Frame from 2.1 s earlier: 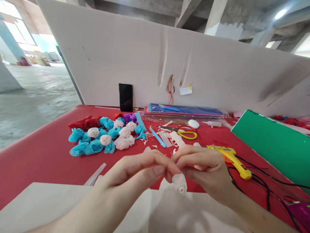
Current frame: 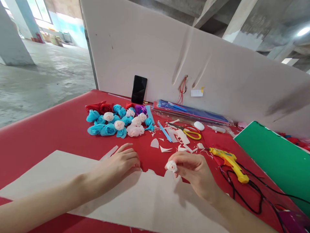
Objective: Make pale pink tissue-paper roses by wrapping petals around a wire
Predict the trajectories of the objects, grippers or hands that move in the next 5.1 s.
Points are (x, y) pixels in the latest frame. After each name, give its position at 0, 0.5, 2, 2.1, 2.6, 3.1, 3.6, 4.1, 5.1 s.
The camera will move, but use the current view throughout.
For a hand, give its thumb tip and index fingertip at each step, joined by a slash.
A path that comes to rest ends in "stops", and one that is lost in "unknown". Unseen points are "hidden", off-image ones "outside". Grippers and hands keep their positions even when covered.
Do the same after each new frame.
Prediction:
pale pink paper rose on a wire: (171, 167) (172, 164) (179, 151) (187, 151) (200, 140) (196, 145) (199, 167) (197, 155) (192, 158)
pale pink tissue-paper petal: (135, 172) (136, 169) (148, 153) (158, 149) (189, 137) (188, 139) (193, 154) (189, 148) (186, 151)
left hand: (139, 163)/(138, 173) (134, 165)/(140, 171) (143, 143)/(141, 145) (153, 139)/(152, 139) (189, 148)/(194, 146) (186, 147)/(182, 169) (190, 161)/(202, 175) (188, 158)/(198, 169) (186, 158)/(191, 173)
right hand: (167, 168)/(168, 173) (168, 165)/(169, 168) (174, 153)/(174, 156) (180, 152)/(180, 153) (192, 145)/(194, 150) (188, 145)/(187, 145) (195, 157)/(207, 149) (185, 157)/(190, 151) (183, 156)/(187, 156)

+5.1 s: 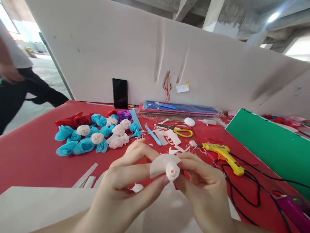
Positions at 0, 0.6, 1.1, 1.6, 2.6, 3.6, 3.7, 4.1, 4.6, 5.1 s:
pale pink paper rose on a wire: (172, 172) (168, 173) (161, 171) (156, 176) (158, 167) (161, 166) (162, 165) (161, 171) (162, 171) (163, 168)
pale pink tissue-paper petal: (162, 165) (160, 165) (155, 162) (155, 166) (153, 164) (153, 164) (153, 164) (153, 169) stops
left hand: (166, 171)/(172, 192) (166, 172)/(176, 190) (167, 171)/(167, 192) (175, 182)/(178, 185) (173, 173)/(173, 185) (167, 171)/(167, 189) (167, 170)/(166, 190) (173, 181)/(169, 191) (171, 177)/(172, 190) (167, 174)/(165, 194)
right hand: (162, 170)/(165, 171) (160, 176)/(173, 156) (162, 175)/(169, 181) (161, 188)/(167, 192) (164, 182)/(167, 189) (152, 190)/(160, 180) (153, 192)/(159, 183) (150, 207)/(157, 195) (152, 213)/(165, 198) (148, 205)/(162, 197)

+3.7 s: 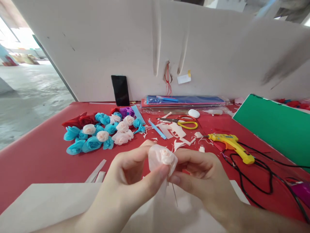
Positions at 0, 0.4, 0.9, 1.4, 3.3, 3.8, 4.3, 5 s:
pale pink paper rose on a wire: (167, 158) (166, 163) (167, 164) (168, 161) (173, 170) (175, 170) (173, 174) (170, 175)
pale pink tissue-paper petal: (157, 157) (157, 162) (156, 163) (156, 161) (161, 164) (160, 165) (157, 168) (156, 171)
left hand: (172, 162)/(172, 183) (178, 173)/(174, 183) (176, 170)/(177, 183) (172, 166)/(171, 186) (168, 173)/(169, 188) (172, 172)/(179, 172) (182, 179)/(184, 182) (176, 177)/(177, 172)
right hand: (159, 185)/(164, 175) (157, 199)/(163, 188) (159, 205)/(171, 191) (155, 198)/(169, 189) (158, 203)/(159, 200) (159, 203)/(159, 200) (155, 207)/(154, 199) (159, 199)/(159, 204)

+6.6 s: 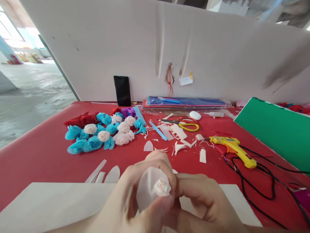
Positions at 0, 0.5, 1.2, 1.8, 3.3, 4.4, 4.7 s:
pale pink paper rose on a wire: (162, 187) (169, 165) (191, 157) (188, 164) (194, 176) (200, 170) (196, 164)
pale pink tissue-paper petal: (148, 186) (154, 168) (173, 156) (171, 160) (178, 167) (184, 167) (177, 162)
left hand: (183, 192)/(161, 210) (176, 181)/(170, 181) (180, 174)/(195, 195) (164, 165)/(169, 189) (174, 173)/(180, 187) (179, 173)/(187, 186) (183, 169)/(175, 166)
right hand: (147, 230)/(166, 227) (155, 198)/(165, 200) (173, 171)/(179, 179) (173, 172)/(175, 187) (169, 196)/(183, 178) (170, 184)/(182, 179) (178, 175)/(177, 179)

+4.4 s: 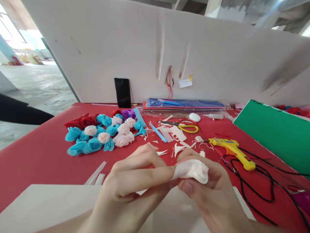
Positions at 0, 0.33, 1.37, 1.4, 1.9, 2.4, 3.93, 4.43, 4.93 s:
pale pink paper rose on a wire: (199, 172) (195, 166) (183, 167) (183, 167) (178, 178) (179, 185) (173, 196) (167, 200) (178, 182)
pale pink tissue-paper petal: (183, 169) (177, 164) (173, 172) (172, 172) (171, 177) (168, 181) (182, 208) (171, 198) (174, 186)
left hand: (178, 175)/(186, 188) (182, 170)/(174, 168) (165, 163)/(172, 162) (168, 168)/(174, 167) (178, 167)/(172, 184) (176, 181)/(169, 201) unknown
right hand: (170, 186)/(181, 180) (177, 177)/(177, 180) (169, 171)/(169, 174) (169, 172)/(169, 174) (168, 182)/(172, 186) (170, 186)/(173, 195) (165, 201)/(168, 214) (176, 189)/(173, 197) (174, 192)/(166, 210)

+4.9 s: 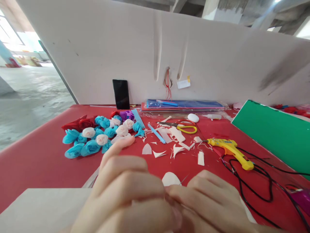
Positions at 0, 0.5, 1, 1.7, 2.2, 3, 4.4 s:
pale pink paper rose on a wire: (175, 183) (187, 163) (182, 166) (181, 172) (171, 162) (170, 163) (167, 164)
pale pink tissue-paper petal: (171, 187) (172, 174) (171, 168) (172, 171) hidden hidden hidden
left hand: (165, 218)/(170, 221) (170, 163)/(179, 173) (172, 169)/(173, 178) (177, 174)/(181, 183) (171, 166)/(169, 172) (172, 168)/(167, 183) (174, 171)/(171, 192)
right hand: (171, 194)/(164, 212) (172, 187)/(175, 179) (163, 181)/(167, 173) (162, 180)/(170, 180) (161, 177)/(165, 168) (161, 176)/(166, 173) (166, 187)/(169, 189)

